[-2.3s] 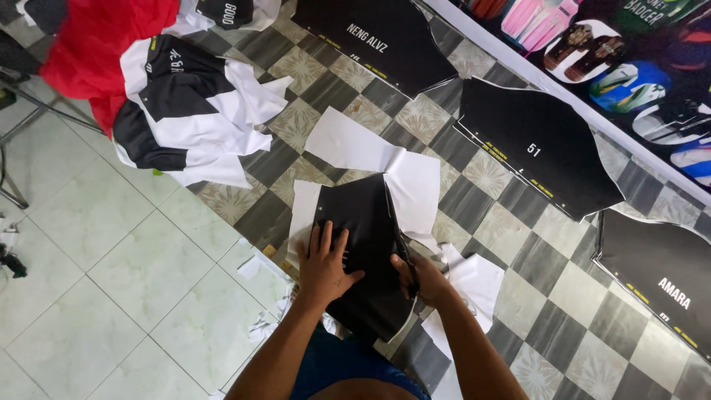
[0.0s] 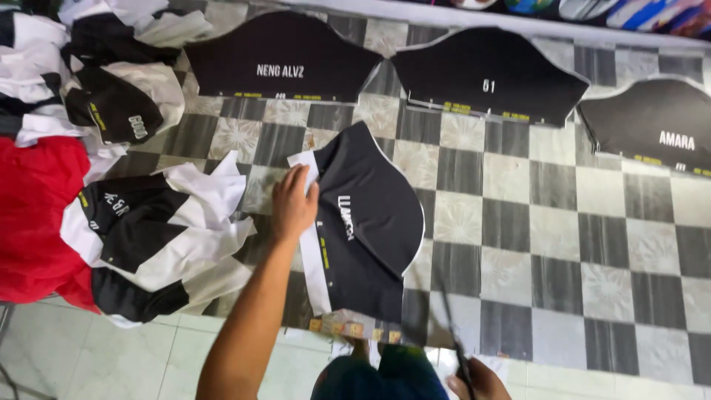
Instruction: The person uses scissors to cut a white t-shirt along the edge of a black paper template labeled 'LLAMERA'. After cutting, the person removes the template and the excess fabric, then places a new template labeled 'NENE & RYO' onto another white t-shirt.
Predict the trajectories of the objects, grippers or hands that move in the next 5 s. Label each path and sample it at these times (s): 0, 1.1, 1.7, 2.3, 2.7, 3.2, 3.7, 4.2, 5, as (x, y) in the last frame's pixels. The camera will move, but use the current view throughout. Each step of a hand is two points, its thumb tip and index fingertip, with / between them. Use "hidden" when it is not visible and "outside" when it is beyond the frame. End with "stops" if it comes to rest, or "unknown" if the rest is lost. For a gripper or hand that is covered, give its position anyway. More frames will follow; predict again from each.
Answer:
black tailor scissors: (457, 342) hidden (378, 382) (370, 379) (368, 364) (360, 349) (356, 332) (353, 315) (347, 289)
narrow white fabric strip: (310, 239) (310, 220) (306, 229) (302, 231) (302, 233) (301, 232) (300, 231) (300, 229) (299, 225)
left hand: (317, 185)/(312, 169) (343, 299)/(335, 275) (336, 306)/(332, 288) stops

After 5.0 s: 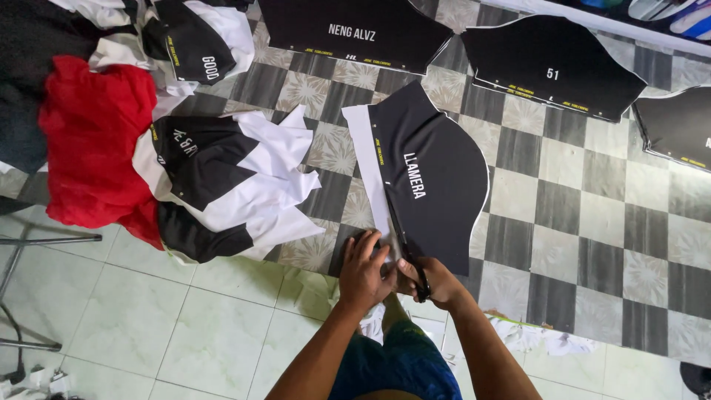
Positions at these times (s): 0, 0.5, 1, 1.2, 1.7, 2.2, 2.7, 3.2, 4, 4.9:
black tailor scissors: (407, 250) (400, 237) (396, 225) (394, 217) (389, 200) (385, 185) (383, 169) (386, 162) (579, 252) (575, 244)
black LLAMERA sleeve panel: (430, 176) (430, 175) (428, 173) (428, 174) (428, 172) (428, 171) (429, 166) (437, 167) (437, 167) (436, 196)
narrow white fabric strip: (371, 181) (370, 179) (368, 177) (367, 178) (367, 179) (369, 182) (371, 186) (374, 212) hidden hidden
left hand: (394, 268)/(389, 248) (394, 272)/(389, 248) (392, 263)/(391, 245) (392, 266)/(393, 246) (392, 268)/(390, 243) (389, 268)/(389, 249) (387, 265)/(387, 248) (384, 280)/(381, 269) (363, 249)/(364, 254) (351, 201)/(349, 197)
right hand: (396, 260)/(407, 279) (389, 244)/(398, 258) (382, 228)/(394, 248) (382, 217)/(395, 240) (377, 203)/(392, 219) (372, 186)/(387, 207) (368, 169)/(385, 190) (371, 161)/(385, 176) (567, 281)/(577, 283) (464, 295)/(482, 306)

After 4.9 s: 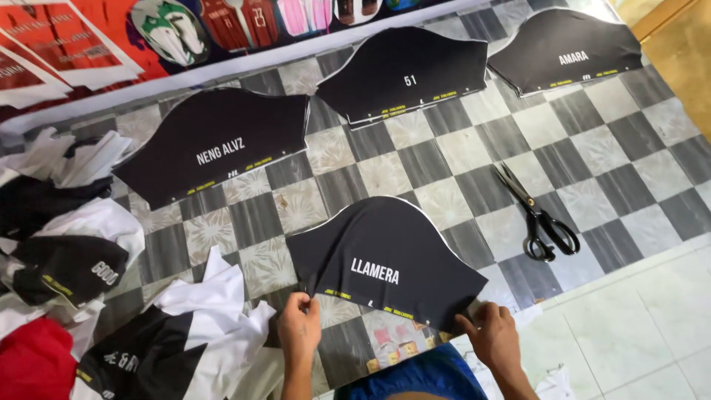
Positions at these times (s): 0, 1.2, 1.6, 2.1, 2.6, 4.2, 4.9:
black LLAMERA sleeve panel: (380, 258) (435, 260) (417, 70) (404, 68) (403, 75) (407, 69) (407, 69)
white sheet with black NENE & RYO print: (172, 344) (172, 344) (172, 344) hidden hidden (164, 353) (264, 275)
left hand: (313, 301)/(309, 298) (337, 244)/(332, 239) (317, 68)/(308, 67) (335, 113)/(330, 110) (337, 127)/(334, 124) (216, 306)/(200, 304) (234, 285)/(248, 272)
right hand: (461, 318)/(482, 316) (547, 222)/(550, 213) (502, 35)/(509, 28) (470, 82)/(473, 75) (473, 89)/(475, 83) (529, 171)/(529, 169) (399, 226)/(391, 200)

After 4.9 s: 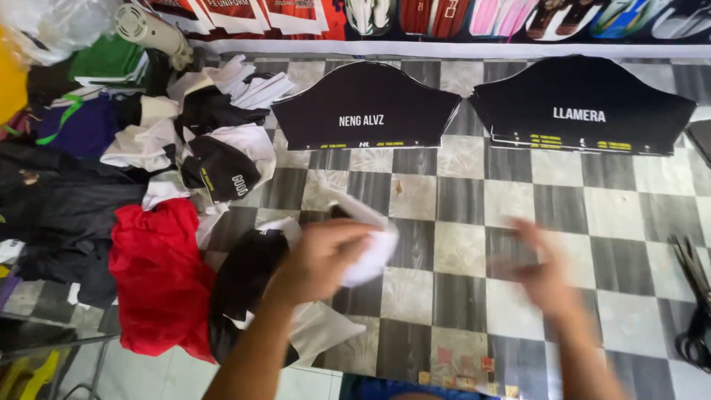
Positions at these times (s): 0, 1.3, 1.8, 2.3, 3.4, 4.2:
white sheet with black NENE & RYO print: (355, 242) (492, 265) (482, 261) (477, 256) (597, 290) outside
left hand: (365, 241)/(376, 234) (432, 283)/(428, 262) (430, 274)/(418, 253) (402, 232)/(388, 227) (658, 339)/(659, 326) outside

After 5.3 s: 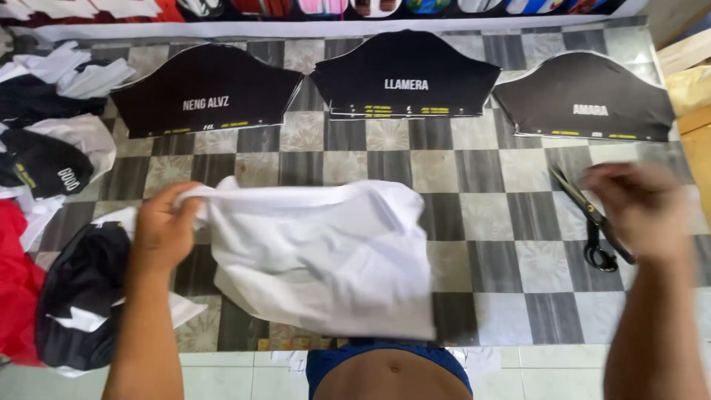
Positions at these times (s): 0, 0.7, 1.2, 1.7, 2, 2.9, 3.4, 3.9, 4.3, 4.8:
white sheet with black NENE & RYO print: (322, 253) (326, 272) (362, 178) (372, 193) (372, 214) (373, 163) (379, 136) (383, 169) (386, 192) (387, 216)
left hand: (198, 201)/(202, 188) (166, 239)/(167, 233) (174, 152)/(176, 139) (200, 253)/(203, 240) (231, 278)/(234, 270) (151, 93)/(156, 96) (209, 203)/(208, 191) (252, 223)/(246, 216) (250, 265)/(247, 260) (245, 296)/(246, 291)
right hand: (578, 180)/(579, 176) (446, 197)/(447, 192) (584, 114)/(579, 111) (552, 248)/(555, 244) (522, 277)/(523, 272) (602, 128)/(617, 136) (547, 198)/(553, 197) (517, 226)/(525, 222) (528, 251)/(538, 246) (536, 278)/(544, 275)

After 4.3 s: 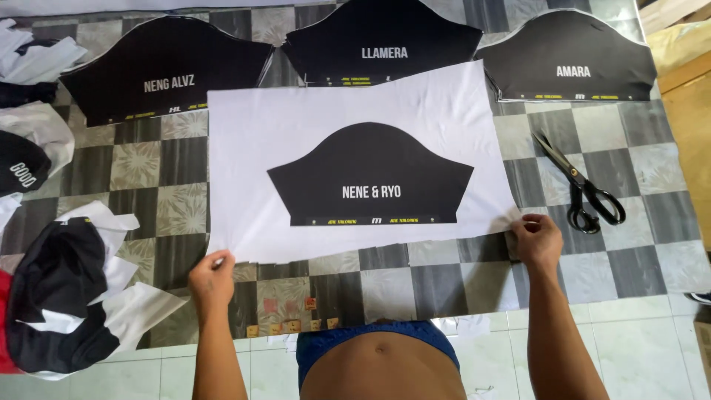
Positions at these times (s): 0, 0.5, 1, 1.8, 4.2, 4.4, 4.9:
white sheet with black NENE & RYO print: (369, 172) (371, 197) (373, 207) (368, 223) stops
white sheet with black sleeve print: (72, 291) (72, 291) (72, 291) outside outside (126, 158) (177, 208)
left hand: (234, 256)/(230, 252) (230, 288)/(231, 284) (229, 301)/(227, 295) (102, 321)/(104, 314) outside outside (68, 202)/(106, 178)
right hand: (514, 223)/(523, 217) (522, 248)/(529, 245) (528, 262)/(534, 258) (407, 235)/(411, 233) unknown

